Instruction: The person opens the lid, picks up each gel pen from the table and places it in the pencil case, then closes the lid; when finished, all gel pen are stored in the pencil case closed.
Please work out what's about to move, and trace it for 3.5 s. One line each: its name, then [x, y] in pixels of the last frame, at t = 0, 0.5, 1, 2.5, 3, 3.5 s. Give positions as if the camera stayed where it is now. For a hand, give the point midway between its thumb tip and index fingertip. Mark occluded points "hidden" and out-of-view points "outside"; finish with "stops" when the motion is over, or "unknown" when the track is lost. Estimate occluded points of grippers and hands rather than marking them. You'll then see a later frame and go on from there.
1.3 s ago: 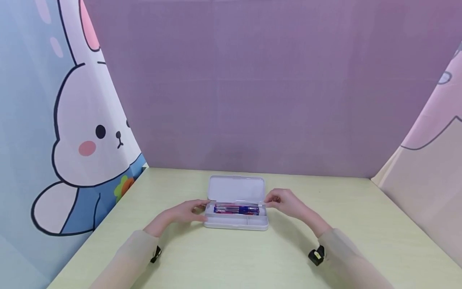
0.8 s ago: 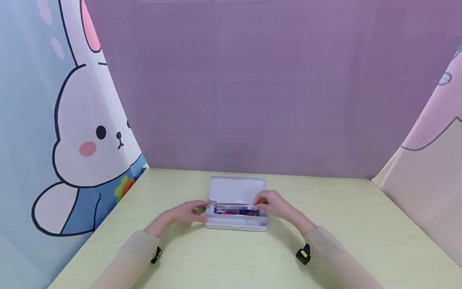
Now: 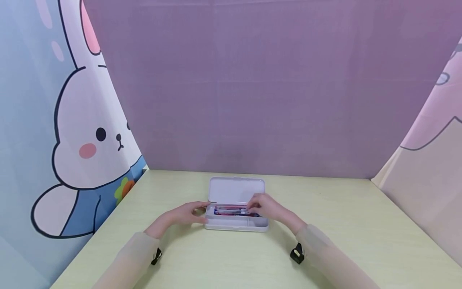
right hand: [247, 210] [247, 210] [249, 198] [261, 191] [263, 197] [261, 212]

